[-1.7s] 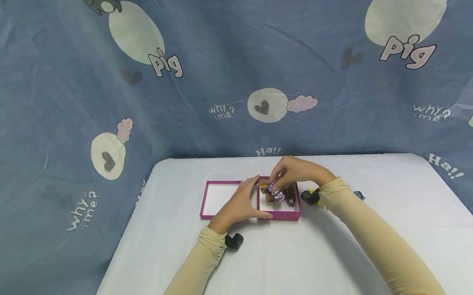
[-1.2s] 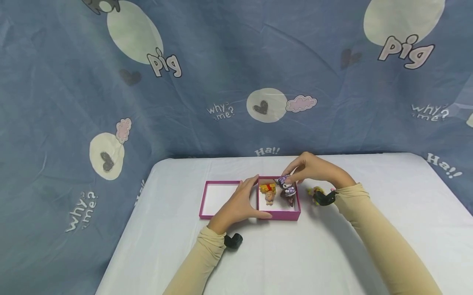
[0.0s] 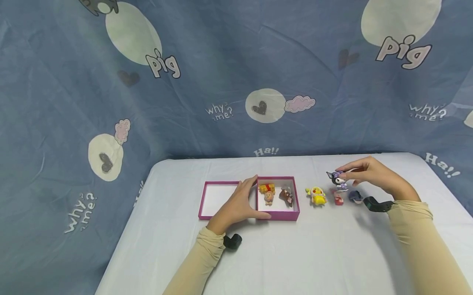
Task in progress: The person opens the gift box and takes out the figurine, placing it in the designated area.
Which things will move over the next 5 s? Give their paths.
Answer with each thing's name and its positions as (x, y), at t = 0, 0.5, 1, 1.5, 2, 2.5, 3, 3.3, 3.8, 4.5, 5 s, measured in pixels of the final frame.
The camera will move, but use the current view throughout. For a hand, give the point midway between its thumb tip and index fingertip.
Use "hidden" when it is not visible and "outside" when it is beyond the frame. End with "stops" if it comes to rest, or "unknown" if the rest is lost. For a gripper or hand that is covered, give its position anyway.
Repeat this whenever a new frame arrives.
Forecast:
purple and black Kuromi figurine: (339, 181) (357, 181) (370, 187) (373, 194) stops
right hand: (331, 174) (351, 174) (363, 179) (363, 186) (364, 186) (364, 188) (365, 186) (369, 184) (362, 170) (321, 164) (294, 170)

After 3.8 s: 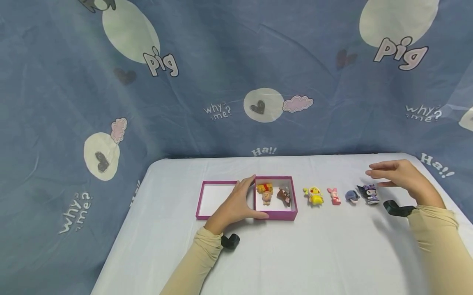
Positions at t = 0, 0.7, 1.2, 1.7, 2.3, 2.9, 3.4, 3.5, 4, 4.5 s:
right hand: (359, 170) (319, 164) (292, 169) (273, 180) (262, 194) (258, 197) stops

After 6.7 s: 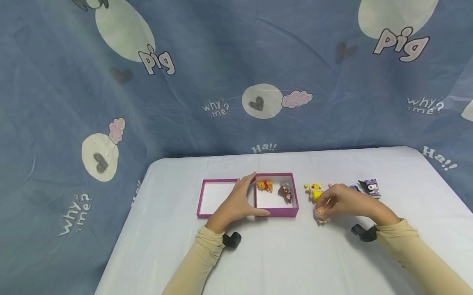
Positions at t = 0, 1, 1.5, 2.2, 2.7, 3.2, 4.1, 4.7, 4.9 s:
right hand: (311, 213) (312, 215) (314, 211) (297, 190) (272, 184) (257, 186) (256, 191) stops

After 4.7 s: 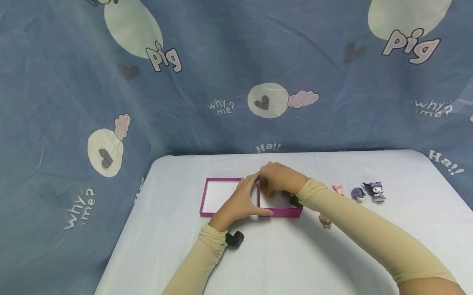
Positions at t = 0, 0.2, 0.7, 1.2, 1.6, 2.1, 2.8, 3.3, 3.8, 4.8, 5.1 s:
Winnie the Pooh figurine: (269, 191) (269, 191) (269, 192) (267, 191) (272, 187) (287, 183) (313, 188) (328, 198) (342, 212) (348, 216) (349, 214)
right hand: (260, 191) (259, 192) (260, 193) (258, 190) (262, 186) (278, 181) (304, 185) (320, 195) (332, 208) (339, 213) (340, 212)

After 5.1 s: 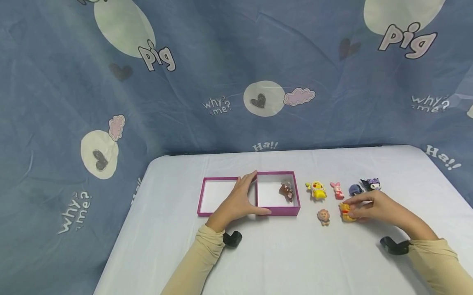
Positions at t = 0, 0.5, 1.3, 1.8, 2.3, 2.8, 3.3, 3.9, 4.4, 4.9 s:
right hand: (338, 209) (338, 211) (339, 206) (332, 196) (306, 191) (284, 192) (280, 193) (280, 195) (279, 195) (276, 197)

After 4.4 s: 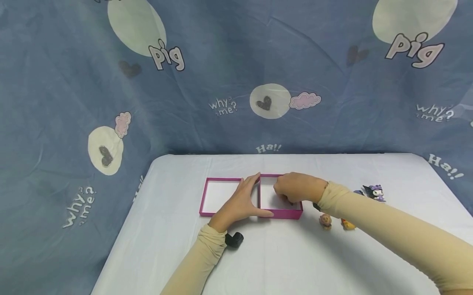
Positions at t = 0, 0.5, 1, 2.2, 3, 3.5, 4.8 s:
brown mouse figurine: (286, 197) (283, 198) (283, 196) (282, 186) (311, 184) (327, 190) (363, 214)
right hand: (282, 198) (279, 200) (272, 200) (271, 180) (302, 176) (319, 182) (353, 206)

